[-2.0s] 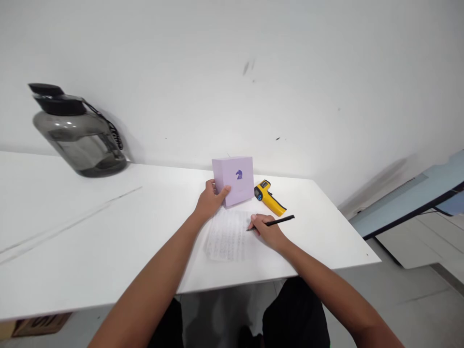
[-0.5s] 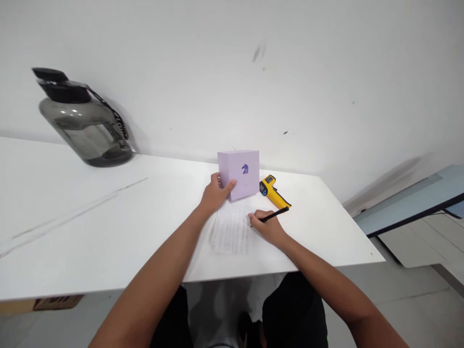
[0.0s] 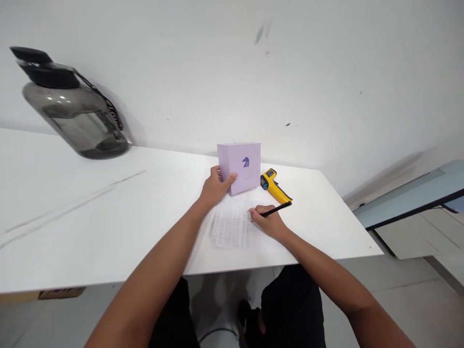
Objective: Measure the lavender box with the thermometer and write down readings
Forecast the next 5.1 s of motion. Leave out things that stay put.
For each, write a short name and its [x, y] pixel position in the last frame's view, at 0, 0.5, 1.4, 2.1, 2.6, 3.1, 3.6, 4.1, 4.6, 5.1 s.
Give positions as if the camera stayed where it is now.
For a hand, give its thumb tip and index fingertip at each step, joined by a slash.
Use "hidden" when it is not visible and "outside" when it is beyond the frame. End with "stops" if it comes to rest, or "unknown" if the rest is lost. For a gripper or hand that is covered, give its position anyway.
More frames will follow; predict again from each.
yellow infrared thermometer: [273, 186] [273, 186] [273, 186] [273, 186] [273, 186] [273, 186] [269, 181] [266, 180] [258, 184] [259, 185]
black pen: [272, 211] [271, 211] [271, 211] [271, 208] [281, 216] [247, 224] stops
right hand: [249, 210]/[263, 221] [249, 210]/[264, 220] [249, 209]/[263, 220] [249, 207]/[261, 219] [258, 200]/[256, 207] [260, 203]/[252, 194] [261, 190]/[271, 186] [249, 189]/[253, 185] [247, 196]/[249, 193] [246, 196]/[248, 191]

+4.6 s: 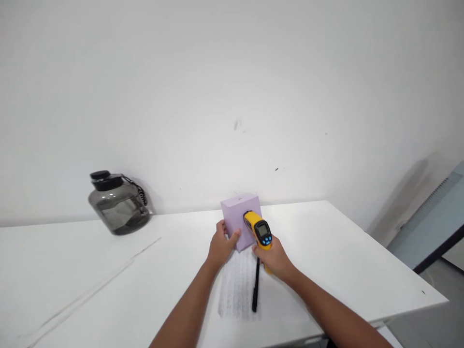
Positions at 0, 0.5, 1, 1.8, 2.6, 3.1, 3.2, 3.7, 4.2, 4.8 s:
yellow infrared thermometer: [260, 233] [260, 234] [268, 223] [271, 222] [272, 225] [276, 229] stops
black pen: [257, 285] [257, 285] [257, 285] [257, 285] [257, 285] [251, 284] [237, 280] [287, 274] [280, 267] [279, 269]
right hand: [254, 247]/[255, 242] [253, 247]/[254, 241] [261, 233]/[264, 227] [262, 232]/[267, 228] [271, 233]/[274, 224] [257, 261]/[248, 260] [253, 261]/[247, 262] [269, 258]/[267, 273] [262, 263]/[267, 281] [262, 265]/[266, 282]

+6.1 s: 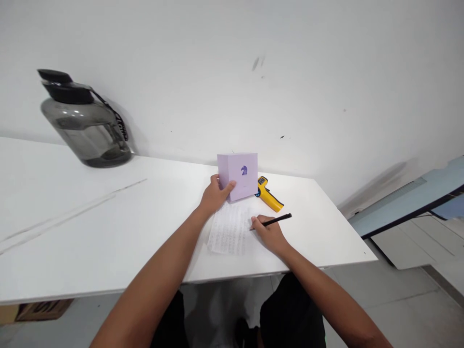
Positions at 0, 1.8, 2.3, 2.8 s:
black pen: [273, 221] [242, 203] [241, 201] [231, 204]
right hand: [250, 218]/[253, 231] [251, 204]/[248, 207] [256, 197]/[254, 199] [258, 197]/[266, 191]

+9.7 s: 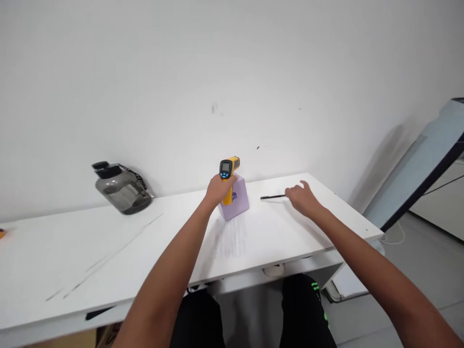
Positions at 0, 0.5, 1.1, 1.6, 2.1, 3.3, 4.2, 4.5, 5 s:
yellow infrared thermometer: [228, 173] [223, 174] [192, 199] [202, 197] stops
black pen: [274, 196] [292, 199] [264, 221] stops
left hand: [238, 177]/[233, 182] [231, 178]/[230, 179] [202, 199]/[198, 201] [211, 202]/[205, 203] [211, 202]/[205, 203] [211, 202]/[205, 204] [212, 202]/[205, 203] [212, 202]/[205, 203] [210, 202]/[201, 202]
right hand: [291, 189]/[291, 196] [272, 204]/[272, 204] [247, 223]/[251, 233] [247, 227]/[253, 237] [247, 228]/[252, 236] [247, 227]/[253, 235] stops

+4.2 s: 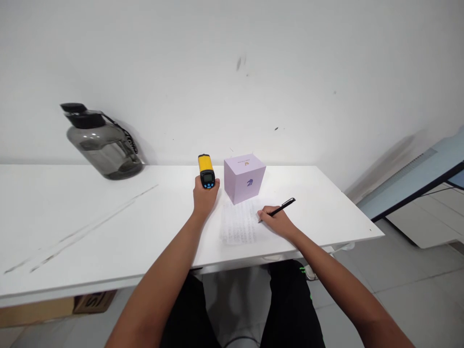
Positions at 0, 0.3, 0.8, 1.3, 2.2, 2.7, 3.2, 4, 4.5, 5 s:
yellow infrared thermometer: [206, 172] [206, 172] [204, 173] [253, 213] [262, 202] [262, 202] [257, 203] [206, 187] [206, 175] [207, 174]
left hand: [217, 180]/[208, 180] [217, 180]/[208, 180] [216, 180]/[205, 178] [271, 221]/[259, 213] [282, 211]/[262, 199] [281, 211]/[264, 200] [274, 214]/[259, 203] [220, 195]/[213, 197] [217, 183]/[210, 183] [219, 183]/[207, 181]
right hand: [258, 213]/[262, 222] [258, 211]/[262, 221] [258, 210]/[261, 219] [260, 206]/[263, 215] [264, 199]/[266, 208] [264, 198]/[267, 209] [264, 199]/[262, 207] [256, 214]/[263, 222] stops

